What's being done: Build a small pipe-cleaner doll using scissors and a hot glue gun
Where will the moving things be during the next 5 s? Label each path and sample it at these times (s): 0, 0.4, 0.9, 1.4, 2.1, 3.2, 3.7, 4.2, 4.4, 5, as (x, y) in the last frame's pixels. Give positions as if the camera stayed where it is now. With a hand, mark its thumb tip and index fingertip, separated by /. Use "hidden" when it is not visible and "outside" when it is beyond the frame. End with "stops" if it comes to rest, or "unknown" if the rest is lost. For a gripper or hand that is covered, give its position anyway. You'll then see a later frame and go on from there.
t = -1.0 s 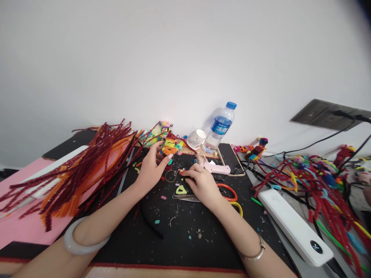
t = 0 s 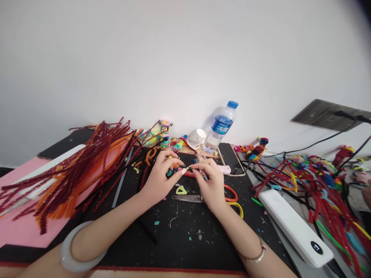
scissors with red and yellow handles: (206, 199) (206, 199) (206, 199) (207, 199) (208, 168) (198, 174) stops
left hand: (182, 169)/(184, 166) (183, 170)/(184, 169) (180, 166)/(181, 166) (174, 161)/(176, 161) (169, 157)/(171, 156) (171, 161)/(174, 159) stops
right hand: (196, 168)/(191, 169) (195, 169)/(191, 169) (197, 166)/(193, 165) (231, 209)/(220, 200) (208, 174)/(215, 177) (200, 182)/(204, 180) (201, 183)/(205, 182) stops

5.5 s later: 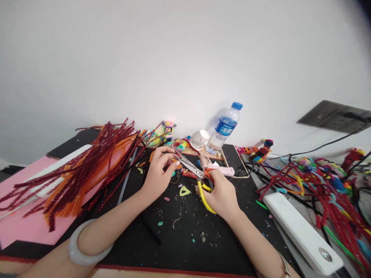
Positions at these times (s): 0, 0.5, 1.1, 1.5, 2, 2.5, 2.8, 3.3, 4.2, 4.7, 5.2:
right hand: (199, 185)/(205, 178) (199, 185)/(205, 178) (201, 184)/(205, 179) (201, 185)/(206, 182) (200, 185)/(206, 182) (200, 184)/(206, 181) (200, 184)/(206, 182) (201, 184)/(207, 186) (201, 184)/(207, 186) (203, 186)/(210, 189) (203, 187)/(212, 191)

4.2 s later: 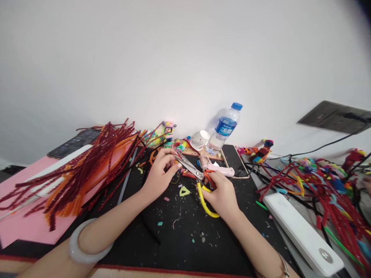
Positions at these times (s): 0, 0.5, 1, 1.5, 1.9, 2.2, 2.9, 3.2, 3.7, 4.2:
scissors with red and yellow handles: (201, 176) (200, 177) (201, 177) (201, 177) (209, 173) (211, 189) (208, 206) stops
left hand: (178, 163)/(180, 165) (178, 164)/(178, 166) (179, 164)/(179, 166) (180, 163)/(181, 164) (179, 161)/(180, 163) (176, 159)/(178, 159) (182, 167)/(184, 168) (187, 175)/(188, 176) (187, 180)/(187, 184) (186, 180)/(187, 185)
right hand: (201, 184)/(207, 186) (203, 186)/(209, 189) (203, 187)/(211, 191) (204, 187)/(213, 192) (211, 181)/(219, 187) (219, 198)/(223, 197) (224, 173)/(217, 173) (224, 172)/(217, 161) (221, 170)/(216, 162) (222, 172)/(216, 164)

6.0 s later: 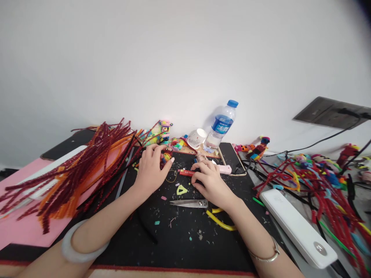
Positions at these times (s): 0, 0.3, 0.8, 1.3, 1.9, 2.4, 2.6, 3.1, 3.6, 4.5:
orange and yellow pipe-cleaner doll: (166, 158) (164, 158) (165, 153) (169, 155) (165, 151) (168, 155) (167, 154) (159, 147) (165, 148) (176, 158)
pink hot glue gun: (212, 164) (212, 164) (207, 165) (215, 159) (219, 159) (212, 165) (212, 164) (224, 157) (219, 161) (207, 166)
left hand: (170, 159)/(166, 148) (168, 162)/(161, 147) (168, 159)/(164, 143) (170, 162)/(166, 142) (174, 157)/(164, 143) (171, 155)/(176, 155) (168, 154)/(176, 153) (167, 154)/(153, 139) (169, 158)/(158, 139) (175, 168)/(175, 148)
right hand: (194, 182)/(194, 184) (195, 183)/(193, 186) (218, 173)/(211, 158) (214, 163)/(214, 156) (211, 164)/(211, 168) (203, 170)/(205, 175) (204, 171)/(204, 176) (214, 161)/(214, 167) (209, 165)/(211, 171) (202, 172)/(198, 169)

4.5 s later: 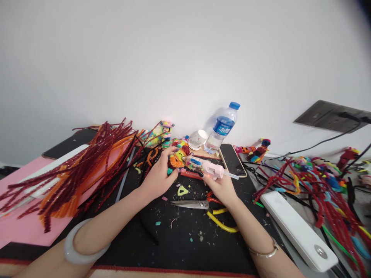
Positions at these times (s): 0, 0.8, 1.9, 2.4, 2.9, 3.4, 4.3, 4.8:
orange and yellow pipe-cleaner doll: (177, 158) (177, 157) (169, 151) (172, 153) (178, 158) (187, 170) stops
left hand: (176, 168)/(176, 149) (175, 168)/(176, 148) (172, 161)/(165, 143) (175, 163)/(168, 145) (180, 168)/(177, 150) (187, 180)/(188, 161) stops
right hand: (203, 173)/(199, 170) (202, 173)/(200, 171) (207, 171)/(202, 169) (192, 185)/(190, 186) (203, 169)/(199, 170) (201, 171)/(197, 171) (201, 171)/(196, 167) (199, 172)/(194, 171)

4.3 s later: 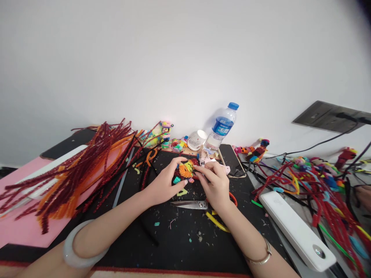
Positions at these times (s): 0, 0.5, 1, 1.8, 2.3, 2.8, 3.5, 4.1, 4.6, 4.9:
orange and yellow pipe-cleaner doll: (186, 170) (186, 170) (186, 170) (186, 170) (186, 170) (186, 170) (186, 170) (172, 152) (170, 150) (163, 147)
left hand: (186, 180)/(188, 161) (186, 181)/(188, 162) (186, 180)/(187, 161) (185, 180)/(188, 161) (186, 181)/(188, 162) (185, 180)/(187, 161) (185, 180)/(186, 160) (178, 162)/(178, 154) (177, 162)/(169, 146) (173, 158)/(163, 144)
right hand: (200, 171)/(195, 167) (198, 173)/(193, 171) (199, 173)/(193, 172) (197, 173)/(193, 172) (197, 174)/(192, 172) (197, 174)/(192, 172) (198, 173)/(193, 171) (202, 175)/(196, 174) (200, 173)/(197, 180) (205, 171)/(199, 166)

